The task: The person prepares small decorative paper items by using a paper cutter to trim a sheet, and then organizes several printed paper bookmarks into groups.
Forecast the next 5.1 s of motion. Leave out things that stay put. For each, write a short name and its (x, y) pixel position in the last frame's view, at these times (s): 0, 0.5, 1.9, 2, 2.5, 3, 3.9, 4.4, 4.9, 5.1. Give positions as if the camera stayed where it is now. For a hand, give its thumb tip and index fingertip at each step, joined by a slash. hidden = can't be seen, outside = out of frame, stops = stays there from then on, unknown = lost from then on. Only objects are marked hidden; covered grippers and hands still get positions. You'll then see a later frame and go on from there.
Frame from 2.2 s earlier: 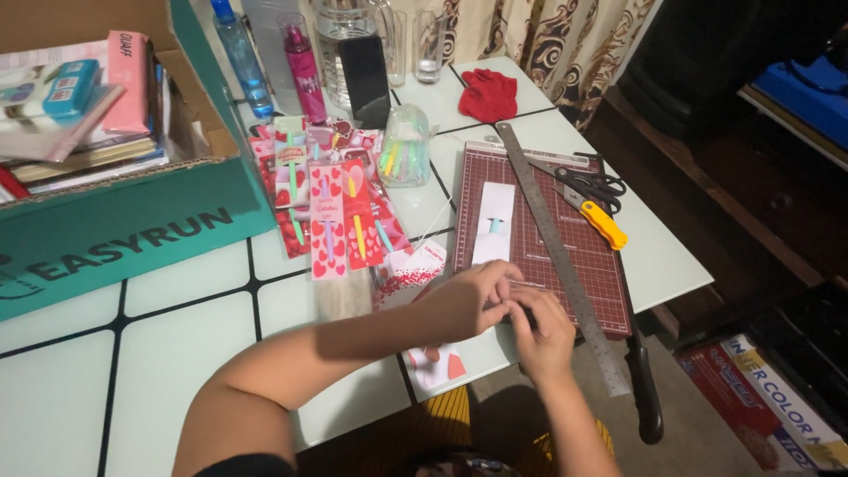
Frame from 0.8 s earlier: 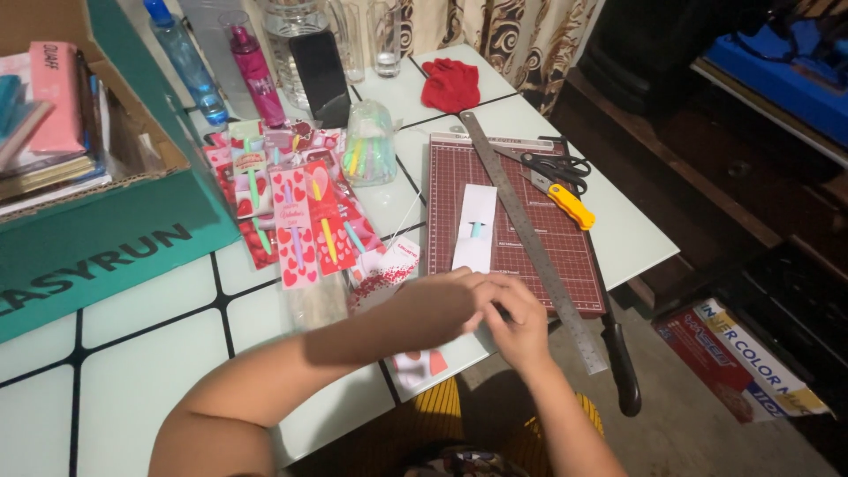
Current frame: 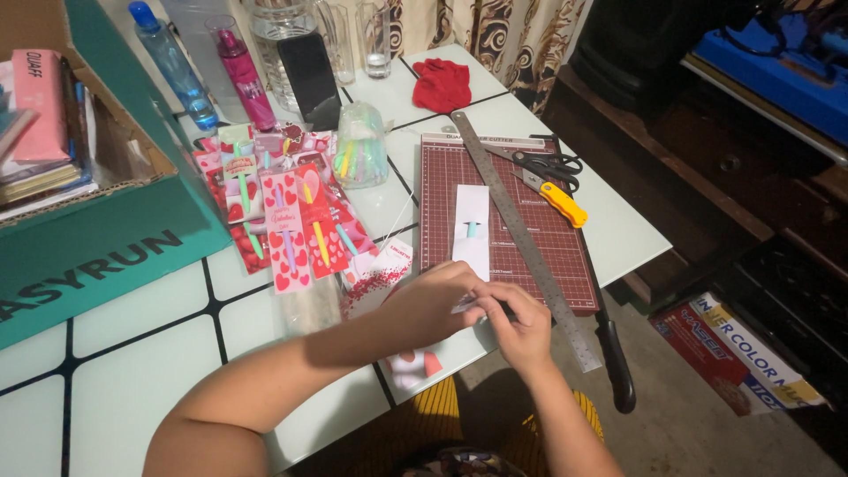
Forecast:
left hand: (478, 313)/(477, 303) (479, 303)/(482, 300) (395, 348)/(393, 343) (338, 321)/(351, 311) (464, 334)/(477, 300) (463, 308)/(461, 305) (460, 282)/(457, 286) (457, 293)/(460, 279) (459, 289)/(460, 262) (458, 286)/(459, 260)
right hand: (481, 297)/(475, 291) (482, 296)/(477, 292) (506, 278)/(499, 280) (505, 276)/(499, 279) (491, 311)/(492, 301) (479, 303)/(478, 297) (489, 286)/(491, 278) (488, 291)/(492, 287) (482, 288)/(494, 276) (482, 289)/(495, 276)

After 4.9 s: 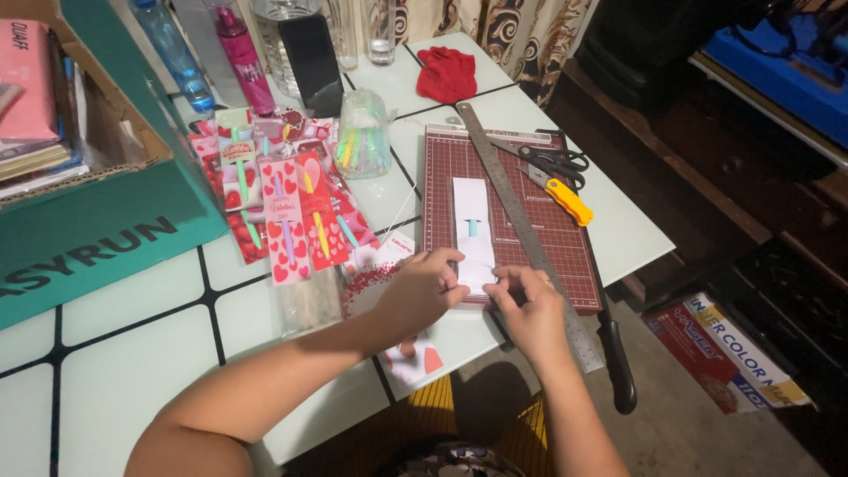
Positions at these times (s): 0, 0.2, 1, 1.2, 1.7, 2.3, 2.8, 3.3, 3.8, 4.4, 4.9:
blue and pink heart pen bookmark with white back: (473, 233) (473, 233) (477, 231) (478, 230) (481, 223) (481, 232) (460, 221) (348, 231) (252, 239) stops
white card with red heart confetti: (376, 268) (376, 268) (376, 268) (376, 268) (376, 268) (376, 268) (376, 268) (376, 268) (390, 264) (376, 248) (419, 231)
red and pink card with large hearts: (411, 356) (411, 356) (411, 356) (411, 356) (411, 356) (411, 356) (411, 356) (411, 356) (411, 356) (400, 283) (459, 260)
left hand: (462, 288)/(464, 260) (462, 285)/(463, 259) (466, 321)/(473, 311) (472, 325)/(483, 296) (462, 314)/(477, 288) (466, 306)/(471, 281) (435, 238)/(444, 222) (288, 149)/(304, 94) (392, 305)/(373, 243) (383, 214)/(377, 214) (411, 191)/(401, 198)
right hand: (486, 288)/(498, 276) (486, 289)/(499, 276) (494, 315)/(475, 294) (491, 328)/(477, 288) (489, 307)/(483, 269) (495, 319)/(510, 266) (503, 300)/(497, 265) (474, 314)/(459, 293) (464, 319)/(455, 308) (451, 319)/(463, 280) (477, 258)/(477, 252)

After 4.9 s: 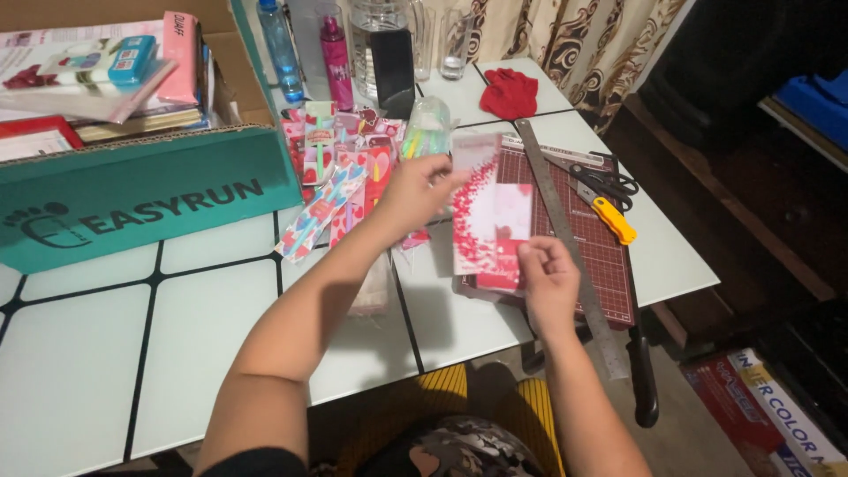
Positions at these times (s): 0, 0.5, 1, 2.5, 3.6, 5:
white card with red heart confetti: (474, 205) (486, 223) (528, 243) (515, 285) (429, 258) (429, 258)
red and pink card with large hearts: (505, 236) (525, 241) (499, 318) (560, 267) hidden hidden
black smartphone: (392, 72) (392, 72) (392, 72) (392, 72) (392, 53) (510, 209)
left hand: (469, 179)/(458, 184) (476, 197)/(465, 192) (515, 256)/(502, 204) (456, 304)/(454, 281) (424, 67)/(369, 27) (499, 158)/(505, 137)
right hand: (519, 247)/(520, 242) (533, 245)/(528, 234) (532, 243)/(547, 230) (534, 286)/(566, 262) (473, 222)/(478, 204) (491, 257)/(513, 216)

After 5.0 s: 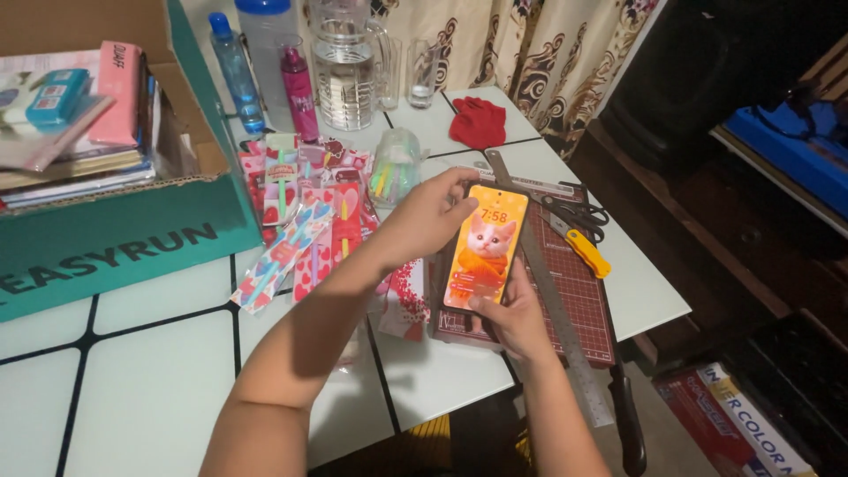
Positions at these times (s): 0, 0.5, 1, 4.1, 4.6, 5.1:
black smartphone: (485, 249) (485, 251) (485, 252) (354, 95) stops

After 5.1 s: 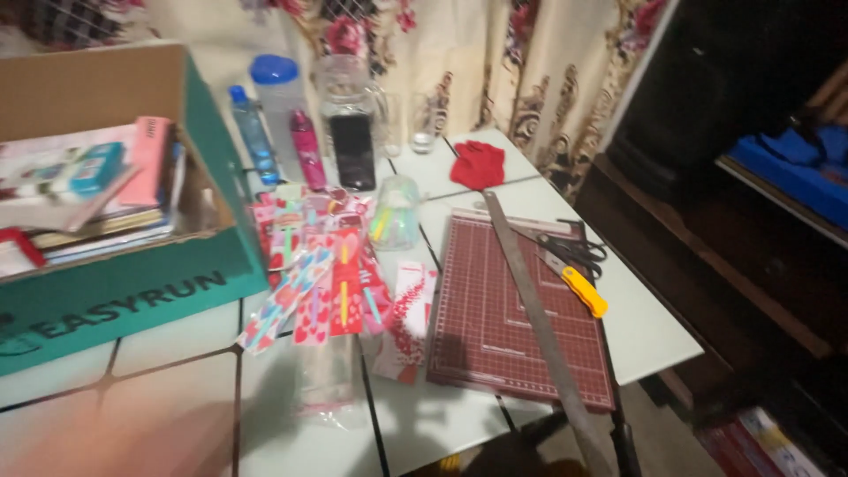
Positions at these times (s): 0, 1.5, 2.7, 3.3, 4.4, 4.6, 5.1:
blue and pink heart pen bookmark with white back: (285, 299) (344, 290) (401, 242) (422, 237) (422, 244) (422, 242) (434, 239)
pink heart bookmark with purple pen: (314, 302) hidden (371, 247) (397, 243) (398, 248) (405, 253) (419, 250)
red heart bookmark with yellow pen: (346, 282) (346, 282) (346, 282) (346, 282) (334, 254) (383, 245) (405, 234)
left hand: (372, 294)/(344, 250) (339, 271)/(337, 263) (378, 244)/(386, 228) (324, 237)/(301, 223) (352, 244)/(348, 238) (385, 235)/(385, 227) (385, 276)/(336, 227)
right hand: (721, 474)/(708, 423) (420, 338)/(417, 304) (389, 256)/(396, 238) (415, 228)/(413, 237) (413, 235)/(407, 239) (410, 233)/(403, 237) (431, 227)/(421, 231)

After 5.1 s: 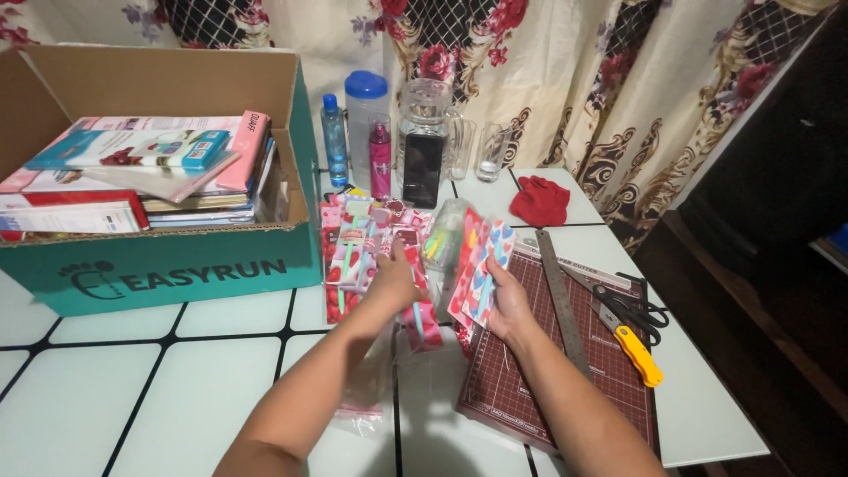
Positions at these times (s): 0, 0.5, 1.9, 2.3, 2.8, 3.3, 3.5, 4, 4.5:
red heart bookmark with yellow pen: (465, 265) (463, 268) (478, 266) (474, 271) (478, 268) (478, 271) (479, 271) (482, 270) (487, 271)
dark pink bookmark with blue pen: (417, 302) (411, 265) (465, 272) (459, 275) (461, 273) stops
pale green heart bookmark with green pen: (351, 244) (351, 244) (351, 244) (351, 244) (367, 215) (453, 284) (454, 284) hidden hidden
light pink bookmark with pale blue pen: (371, 258) (371, 258) (371, 258) (371, 258) (371, 258) (371, 258) (380, 270) (465, 289) (477, 285)
left hand: (433, 299)/(395, 242) (395, 252)/(394, 233) (464, 279)/(463, 259) (394, 272)/(391, 246) (378, 242)/(358, 216) (412, 261)/(388, 240) (388, 274)/(361, 243) (452, 275)/(461, 258) (350, 272)/(327, 242)

